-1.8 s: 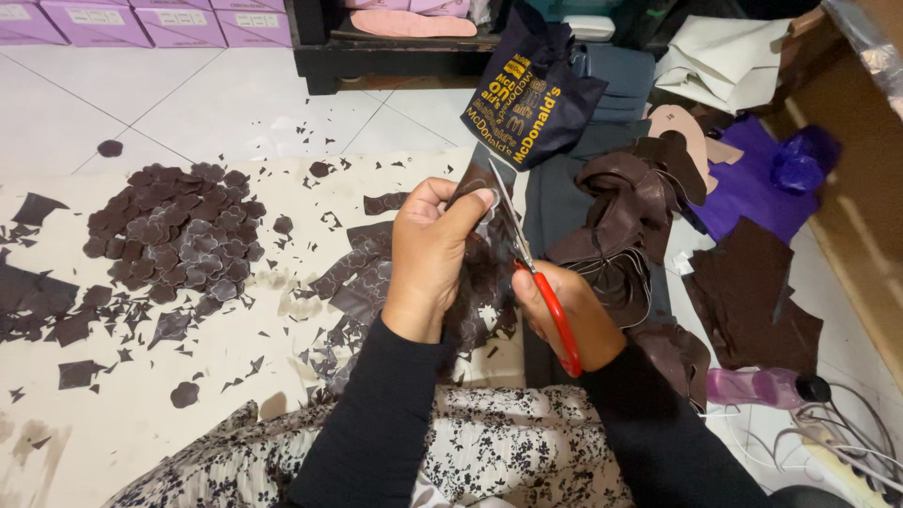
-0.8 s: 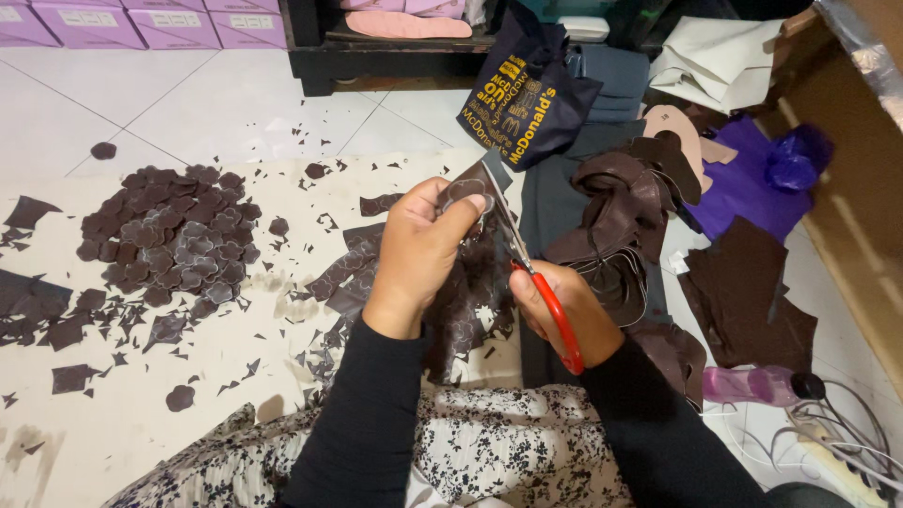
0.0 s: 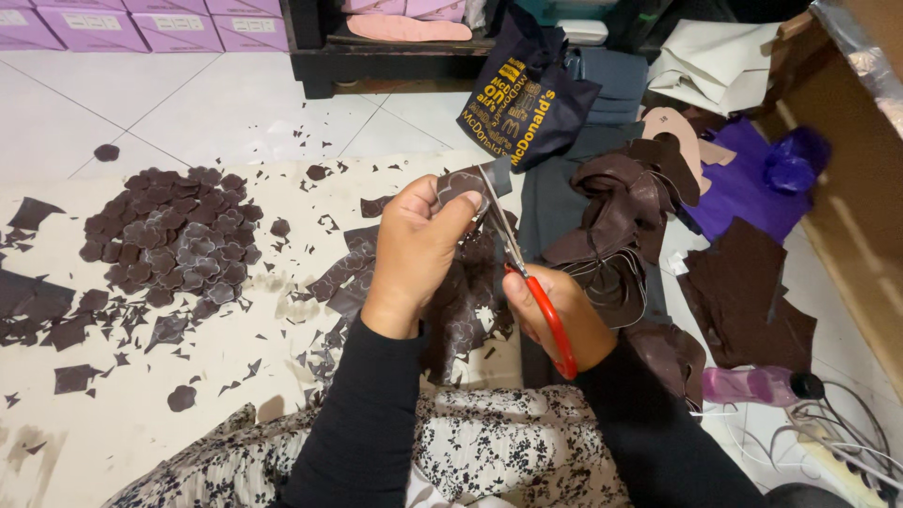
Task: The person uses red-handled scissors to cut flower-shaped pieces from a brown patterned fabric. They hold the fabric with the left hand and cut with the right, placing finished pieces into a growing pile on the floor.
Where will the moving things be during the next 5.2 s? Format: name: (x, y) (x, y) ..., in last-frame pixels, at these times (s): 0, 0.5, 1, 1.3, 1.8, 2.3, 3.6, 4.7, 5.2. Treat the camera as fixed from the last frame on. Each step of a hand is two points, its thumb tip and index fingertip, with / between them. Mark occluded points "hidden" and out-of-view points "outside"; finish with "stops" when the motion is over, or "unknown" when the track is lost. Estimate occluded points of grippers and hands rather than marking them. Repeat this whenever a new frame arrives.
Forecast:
small brown fabric flower piece: (467, 188) (466, 189) (466, 193) (466, 193) (473, 194) (491, 197) (473, 193) (461, 193) (469, 202)
left hand: (476, 195)/(476, 198) (471, 195)/(475, 196) (473, 202)/(480, 201) (473, 201)/(482, 197) (477, 202)/(486, 196) (493, 209)/(493, 214) (483, 191)/(486, 195) (471, 189)/(471, 193) (475, 202)/(475, 209)

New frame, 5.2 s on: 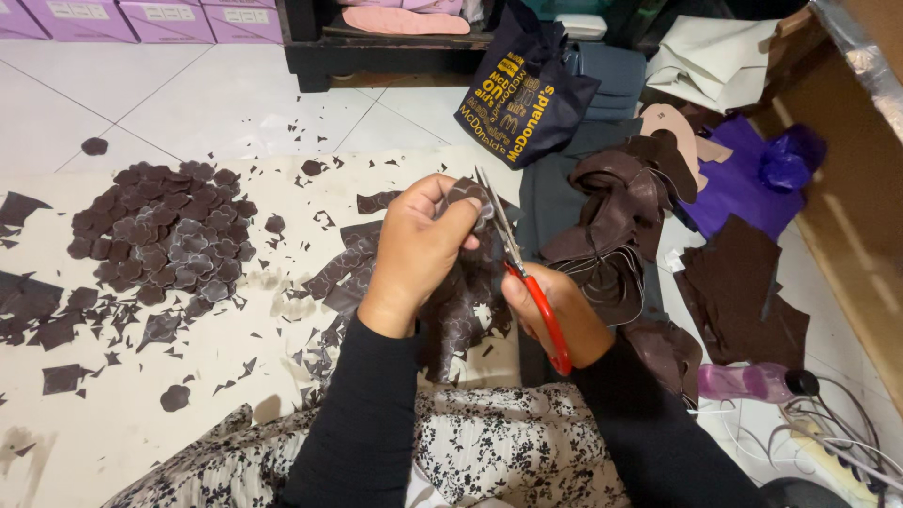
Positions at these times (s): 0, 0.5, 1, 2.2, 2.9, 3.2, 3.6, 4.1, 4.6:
small brown fabric flower piece: (471, 198) (469, 187) (480, 192) (459, 177) (471, 188) (468, 186) (460, 184) (464, 187) (483, 192)
left hand: (477, 199)/(477, 205) (473, 190)/(466, 180) (482, 197)/(478, 189) (465, 188)/(452, 161) (479, 196)/(464, 169) (474, 195)/(457, 165) (467, 194)/(448, 157) (472, 199)/(456, 167) (489, 200)/(480, 202)

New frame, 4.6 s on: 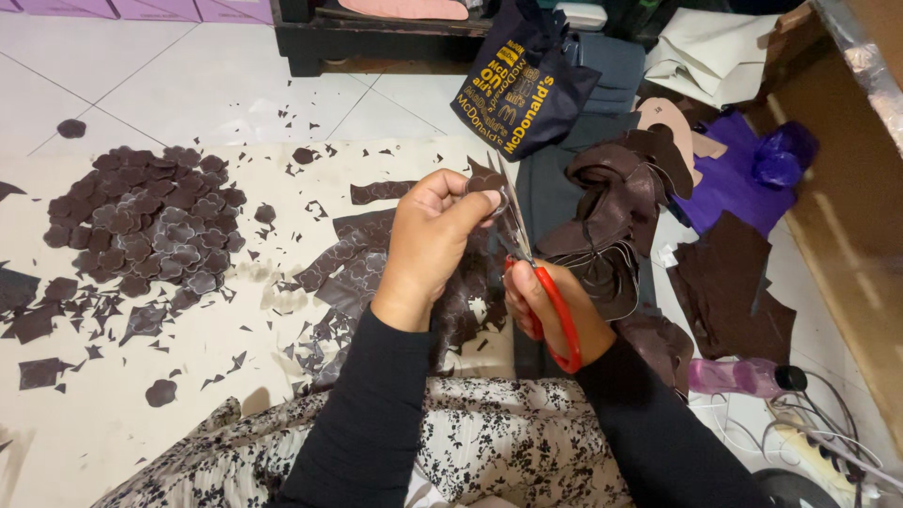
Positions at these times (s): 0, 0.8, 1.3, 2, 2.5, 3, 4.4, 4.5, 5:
small brown fabric flower piece: (485, 185) (498, 188) (505, 194) (478, 187) (467, 184) stops
left hand: (491, 193)/(482, 195) (505, 193)/(493, 202) (509, 195)/(504, 197) (465, 179)/(478, 182) (468, 176)/(472, 177) (477, 192)/(479, 200) (476, 195)/(469, 173) (475, 196)/(466, 170) (478, 199)/(460, 173)
right hand: (517, 265)/(524, 303) (517, 256)/(519, 302) (525, 249)/(524, 295) (511, 263)/(501, 300) (498, 277)/(501, 304) (499, 274)/(512, 303) (508, 260)/(521, 309) (508, 260)/(524, 310) (505, 269)/(512, 304)

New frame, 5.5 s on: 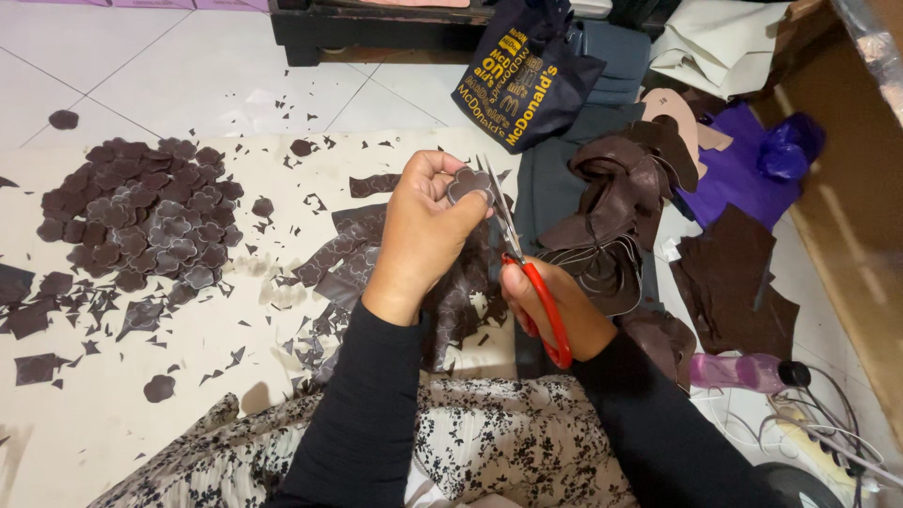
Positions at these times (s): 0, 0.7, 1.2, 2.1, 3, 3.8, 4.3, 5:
left hand: (482, 194)/(466, 169) (485, 192)/(469, 168) (483, 191)/(467, 169) (485, 190)/(472, 172) (485, 190)/(474, 172) (487, 190)/(479, 175) (486, 193)/(477, 177) (487, 193)/(482, 185)
right hand: (509, 267)/(517, 302) (504, 272)/(515, 305) (503, 269)/(512, 302) (487, 279)/(514, 302) (480, 292)/(511, 301) (480, 293)/(511, 301) stops

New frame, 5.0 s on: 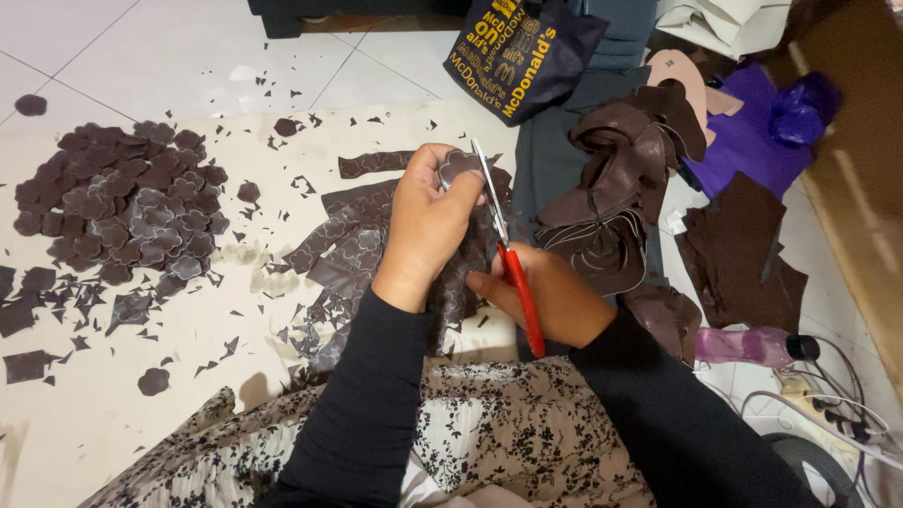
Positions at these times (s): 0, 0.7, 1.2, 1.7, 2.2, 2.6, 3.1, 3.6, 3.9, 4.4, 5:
red-handled scissors: (506, 247) (510, 242) (515, 239) (517, 237) (517, 239) (515, 240) (529, 236) (532, 232) (532, 232) (593, 191) (650, 178)
small brown fabric flower piece: (460, 167) (464, 160) (465, 156) (461, 155) (455, 148) (455, 148) (484, 160) (490, 162) (481, 162) (456, 159) (210, 174)
left hand: (477, 170)/(472, 162) (477, 166)/(477, 154) (472, 159)/(475, 155) (468, 155)/(468, 158) (465, 155)/(458, 152) (465, 154)/(458, 151) (490, 163)/(483, 166) (495, 161)/(486, 169) (481, 160)/(474, 163) (442, 154)/(449, 155) (227, 150)/(191, 160)
right hand: (472, 284)/(504, 288) (480, 269)/(503, 285) (501, 255)/(505, 286) (510, 245)/(515, 283) (505, 248)/(520, 286) (499, 250)/(517, 288) (520, 248)/(509, 272) (518, 238)/(522, 280) (518, 240)/(527, 282) (595, 183)/(569, 229) (674, 159)/(616, 219)

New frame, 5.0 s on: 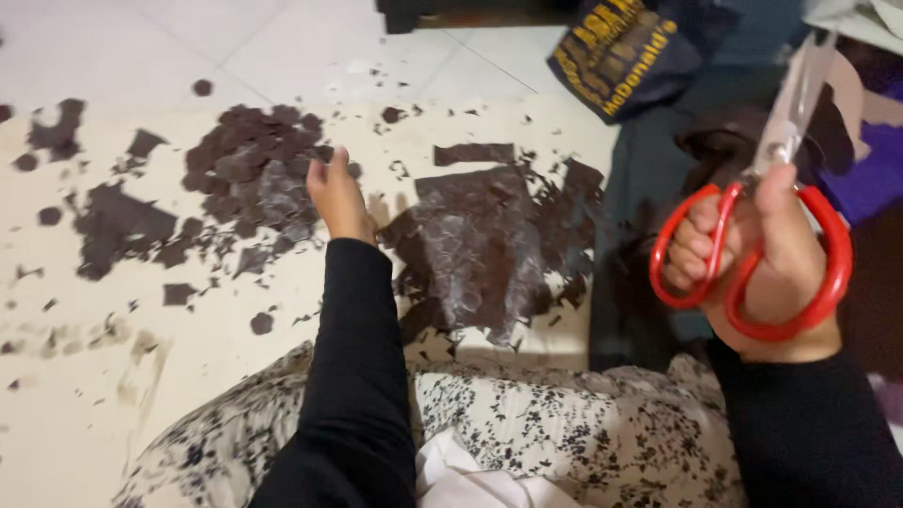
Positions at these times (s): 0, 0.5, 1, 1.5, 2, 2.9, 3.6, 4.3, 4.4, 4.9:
red-handled scissors: (762, 190) (786, 240) (790, 255) (752, 245) (753, 249) (698, 237) (676, 233) (671, 239) (662, 232) (588, 182)
brown fabric sheet with flower outlines: (451, 247) (449, 244) (454, 240) (472, 231) (454, 247) (462, 224) (453, 241) (456, 260) (457, 262) (492, 280)
left hand: (338, 135)/(310, 142) (485, 289)/(444, 245) (457, 273)/(420, 235) (487, 261)/(458, 241) (492, 286)/(434, 256) (433, 229)/(430, 213) (470, 275)/(445, 265) (453, 275)/(444, 268) (460, 282)/(447, 275) (492, 240)/(497, 236)
right hand: (795, 171)/(713, 232) (804, 243)/(718, 295) (797, 262)/(717, 305) (748, 243)/(684, 297) (749, 253)/(690, 302) (683, 238)/(653, 300) (643, 240)/(640, 304) (632, 247)/(643, 307) (625, 243)/(634, 295) (556, 199)/(557, 210)

